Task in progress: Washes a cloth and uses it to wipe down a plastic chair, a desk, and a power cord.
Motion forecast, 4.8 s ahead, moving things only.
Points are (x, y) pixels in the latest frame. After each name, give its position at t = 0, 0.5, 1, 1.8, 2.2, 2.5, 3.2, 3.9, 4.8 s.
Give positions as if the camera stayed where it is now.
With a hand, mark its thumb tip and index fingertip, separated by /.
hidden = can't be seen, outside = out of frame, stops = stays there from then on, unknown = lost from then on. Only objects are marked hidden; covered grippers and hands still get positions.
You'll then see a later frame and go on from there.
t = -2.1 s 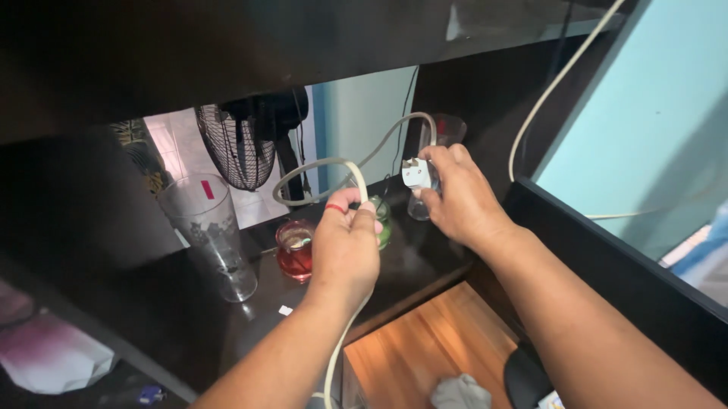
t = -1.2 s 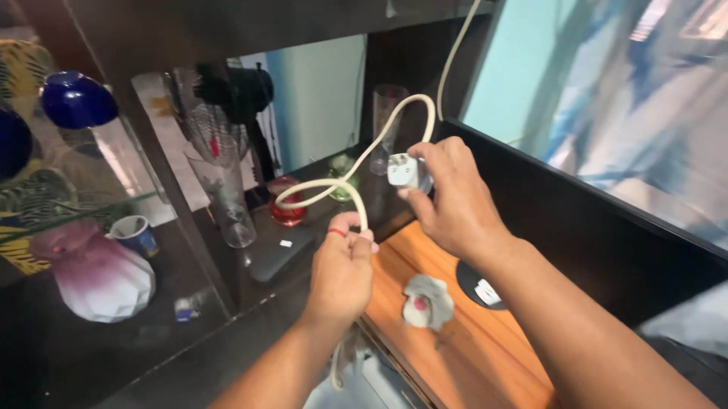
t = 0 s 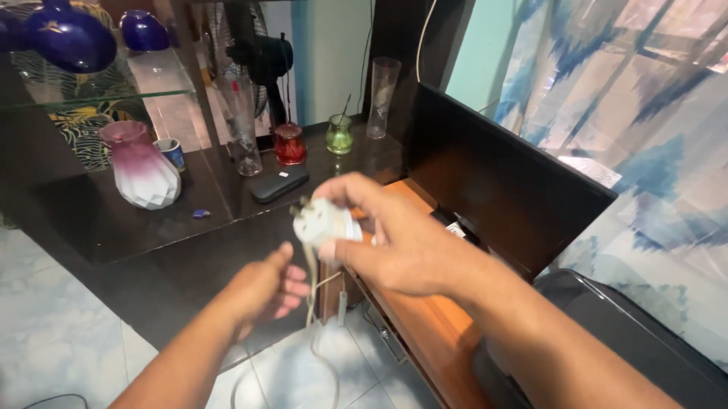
white extension cord with plug and power strip: (312, 267) (267, 304) (294, 269) (333, 261) (323, 267) (316, 260) (227, 303) (191, 294) (214, 259)
white cloth with pink spots: (392, 240) (392, 240) (393, 239) (394, 236) (401, 238) (394, 247) (233, 282) (239, 304) (266, 313)
left hand: (287, 247)/(303, 279) (291, 265)/(307, 278) (305, 227)/(324, 231) (341, 226)/(344, 232) (341, 226)/(344, 232) (320, 263)/(324, 265) (231, 298)/(223, 308) (160, 313)/(161, 310) (181, 310)/(182, 316)
right hand: (328, 250)/(316, 203) (266, 318)/(251, 282) (301, 274)/(279, 239) (392, 233)/(403, 220) (396, 250)/(406, 238) (384, 245)/(382, 235) (227, 275)/(238, 277) (240, 269)/(237, 287) (279, 267)/(270, 280)

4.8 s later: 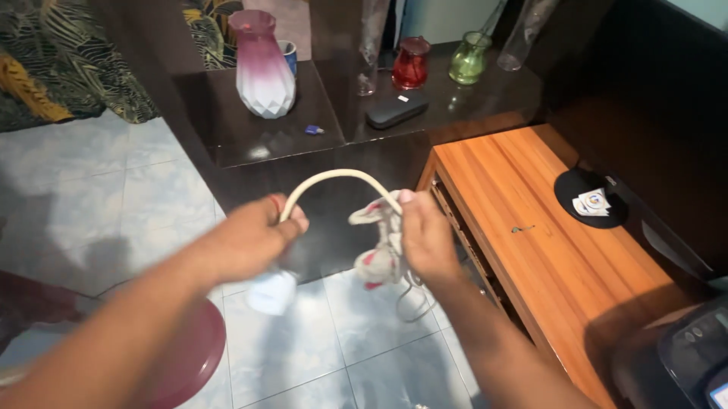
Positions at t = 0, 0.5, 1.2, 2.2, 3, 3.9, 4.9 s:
white extension cord with plug and power strip: (339, 174) (341, 214) (350, 252) (306, 239) (384, 276) (384, 307) (379, 306)
white cloth with pink spots: (381, 242) (374, 251) (350, 274) (423, 276) (367, 297) (389, 276) (381, 294)
left hand: (304, 221)/(301, 228) (313, 248)/(321, 265) (350, 256)/(350, 269) (234, 241)/(239, 253) (369, 312)/(370, 313) (380, 328)/(378, 323) (373, 317)/(372, 317)
right hand: (406, 196)/(390, 208) (386, 214)/(372, 224) (353, 227)/(362, 239) (439, 256)/(433, 264) (369, 291)/(362, 289) (398, 266)/(391, 265) (392, 284)/(388, 280)

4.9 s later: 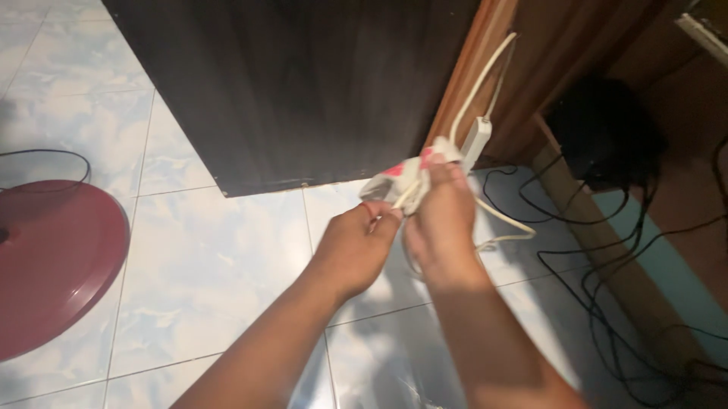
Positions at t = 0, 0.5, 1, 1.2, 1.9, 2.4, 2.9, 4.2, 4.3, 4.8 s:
white extension cord with plug and power strip: (405, 198) (406, 201) (417, 204) (426, 204) (424, 203) (410, 215) (424, 235) (434, 183) (425, 182) (434, 185)
white cloth with pink spots: (409, 180) (451, 175) (427, 180) (443, 190) (450, 201) (438, 208) (468, 196) (458, 261) (439, 251) (454, 265)
left hand: (392, 212)/(388, 220) (360, 207)/(338, 254) (430, 207)/(416, 223) (417, 215)/(394, 228) (406, 190)/(395, 195) (431, 236)/(415, 225) (413, 255)/(393, 259) (403, 192)/(408, 197) (389, 189)/(392, 192) (369, 188)/(374, 197)
right hand: (438, 156)/(428, 151) (485, 155)/(469, 149) (464, 156)/(448, 150) (479, 160)/(467, 158) (472, 183)/(458, 175) (456, 190)/(437, 182) (489, 181)/(474, 175) (467, 230)/(460, 224) (467, 225)/(457, 222) (482, 225)/(453, 222)

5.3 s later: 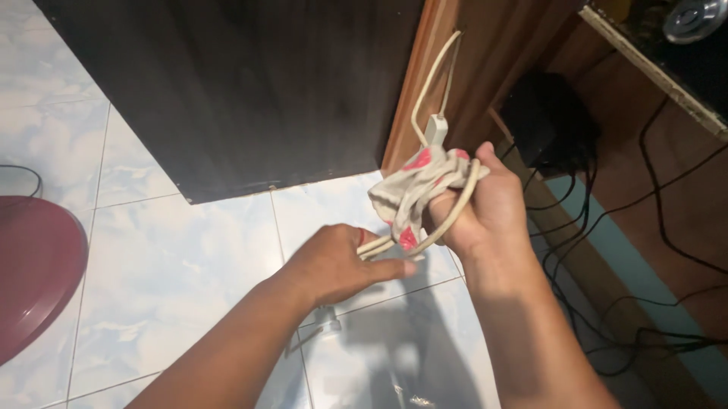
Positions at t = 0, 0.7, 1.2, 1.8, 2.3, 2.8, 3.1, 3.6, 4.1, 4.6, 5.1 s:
white extension cord with plug and power strip: (438, 233) (403, 187) (380, 193) (381, 211) (370, 240) (394, 212) (403, 182) (435, 154) (443, 146) (444, 156) (443, 143)
white cloth with pink spots: (419, 191) (439, 195) (536, 204) (371, 221) (385, 237) (376, 247) (372, 253) (387, 256) (489, 126) (439, 128) (452, 169)
left hand: (403, 267)/(377, 269) (381, 209)/(363, 254) (349, 203)/(343, 228) (372, 253)/(366, 262) (349, 241)/(351, 244) (357, 224)/(340, 222) (399, 163)/(382, 196) (455, 154)/(452, 166) (445, 157)/(444, 154) (442, 169)/(439, 165) (443, 122)/(432, 161)
right hand: (487, 149)/(463, 153) (501, 135)/(472, 137) (540, 161)/(541, 164) (384, 192)/(377, 188) (395, 195)/(388, 190) (373, 238)/(371, 234) (369, 252)/(363, 233) (388, 265)/(384, 260) (534, 93)/(521, 83) (447, 95)/(453, 87) (447, 143)/(442, 143)

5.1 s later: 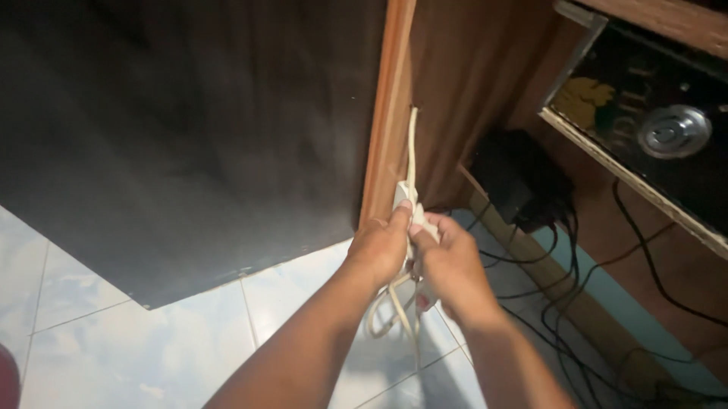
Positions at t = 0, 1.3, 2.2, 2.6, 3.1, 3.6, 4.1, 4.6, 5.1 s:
white extension cord with plug and power strip: (409, 222) (421, 253) (377, 267) (405, 267) (331, 246) (284, 256) (251, 257) (344, 249) (338, 274)
white cloth with pink spots: (423, 250) (420, 353) (387, 391) (385, 363) (385, 404) (331, 403) (387, 338) (341, 254) (353, 228)
left hand: (406, 203)/(402, 237) (425, 250)/(423, 257) (374, 229)/(371, 235) (413, 282)/(405, 289) (343, 247)/(343, 258) (297, 265)/(310, 276) (255, 285)/(252, 273) (323, 288)/(331, 292) (317, 312)/(328, 296)
right hand: (413, 225)/(408, 221) (440, 322)/(424, 325) (403, 363)/(394, 344) (402, 338)/(388, 329) (386, 382)/(369, 369) (347, 392)/(330, 357) (406, 324)/(397, 306) (324, 271)/(313, 259) (339, 192)/(339, 188)

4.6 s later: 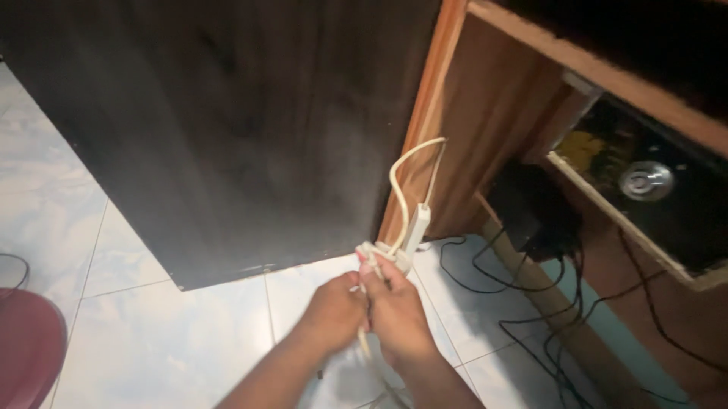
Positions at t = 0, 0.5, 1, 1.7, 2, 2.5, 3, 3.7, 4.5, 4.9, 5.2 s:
white extension cord with plug and power strip: (387, 256) (380, 276) (432, 266) (469, 225) (448, 232) (439, 238) (403, 219) (393, 232) (400, 250) (408, 283) (389, 265)
white cloth with pink spots: (383, 259) (394, 238) (417, 215) (488, 157) (445, 177) (441, 197) (413, 186) (394, 181) (388, 211) (400, 244) (371, 296)
left hand: (365, 288)/(370, 293) (364, 305)/(372, 294) (381, 240)/(378, 246) (395, 195)/(402, 212) (447, 215)/(449, 233) (431, 266)/(423, 294) (393, 212)/(389, 211) (378, 275)/(355, 297) (377, 286)/(376, 314) (328, 255)/(343, 272) (335, 238)/(346, 252)
right hand: (369, 272)/(357, 261) (386, 205)/(385, 201) (432, 171)/(428, 171) (505, 121)/(493, 124) (475, 145)/(465, 142) (474, 157)/(461, 156) (434, 154)/(431, 145) (422, 130)/(412, 130) (412, 167)/(404, 164) (414, 200)/(401, 205) (383, 267)/(371, 255)

